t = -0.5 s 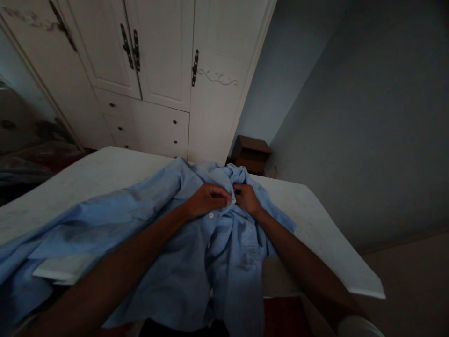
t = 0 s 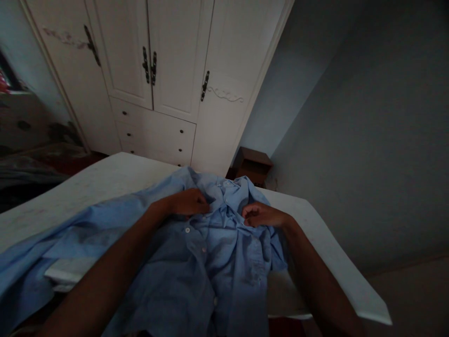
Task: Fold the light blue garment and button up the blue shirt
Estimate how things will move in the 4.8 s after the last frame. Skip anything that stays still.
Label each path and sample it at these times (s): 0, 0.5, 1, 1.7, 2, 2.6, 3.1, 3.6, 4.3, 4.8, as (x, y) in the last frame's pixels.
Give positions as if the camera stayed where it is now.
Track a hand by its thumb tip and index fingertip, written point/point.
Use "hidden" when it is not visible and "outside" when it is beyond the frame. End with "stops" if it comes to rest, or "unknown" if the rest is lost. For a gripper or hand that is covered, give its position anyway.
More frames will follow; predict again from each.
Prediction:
left hand: (210, 209)/(197, 216) (223, 198)/(223, 202) (230, 198)/(229, 202) (231, 202)/(230, 207) (232, 205)/(231, 210) (230, 206)/(231, 210) (232, 207)/(227, 212) (231, 208)/(227, 214) (230, 206)/(227, 213) (220, 212)/(204, 219)
right hand: (244, 224)/(249, 224) (227, 201)/(227, 197) (235, 197)/(235, 201) (234, 200)/(236, 204) (235, 205)/(236, 210) (236, 208)/(234, 211) (235, 208)/(234, 214) (235, 211)/(236, 215) (233, 209)/(235, 214) (248, 219)/(252, 220)

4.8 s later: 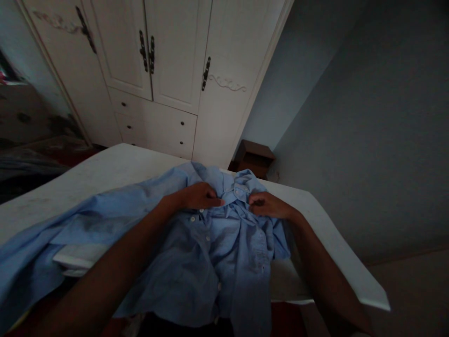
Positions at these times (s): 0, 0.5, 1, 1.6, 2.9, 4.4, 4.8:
left hand: (222, 202)/(206, 209) (235, 202)/(236, 190) (236, 197)/(233, 195) (237, 200)/(235, 191) (235, 198)/(236, 193) (231, 193)/(236, 196) (234, 192)/(237, 195)
right hand: (250, 209)/(255, 210) (249, 220)/(256, 219) (236, 199)/(242, 200) (241, 195)/(243, 204) (241, 196)/(241, 199) (235, 197)/(236, 199) (236, 196)/(236, 199)

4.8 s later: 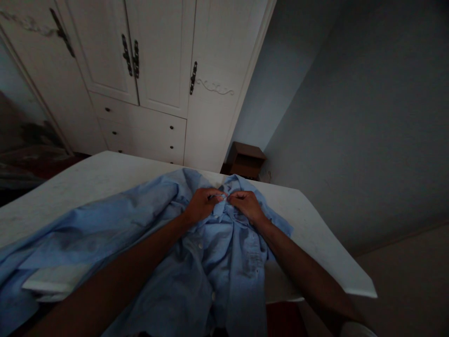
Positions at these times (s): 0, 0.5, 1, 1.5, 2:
light blue button-up shirt: (203, 241) (199, 244) (192, 256) (161, 323) (148, 217)
left hand: (225, 196)/(229, 199) (179, 168)/(188, 172) (142, 153)/(160, 165) (211, 268)/(230, 201) (115, 84)/(111, 71)
right hand: (228, 199)/(229, 202) (251, 186)/(252, 189) (282, 197)/(281, 203) outside (305, 277)/(285, 254)

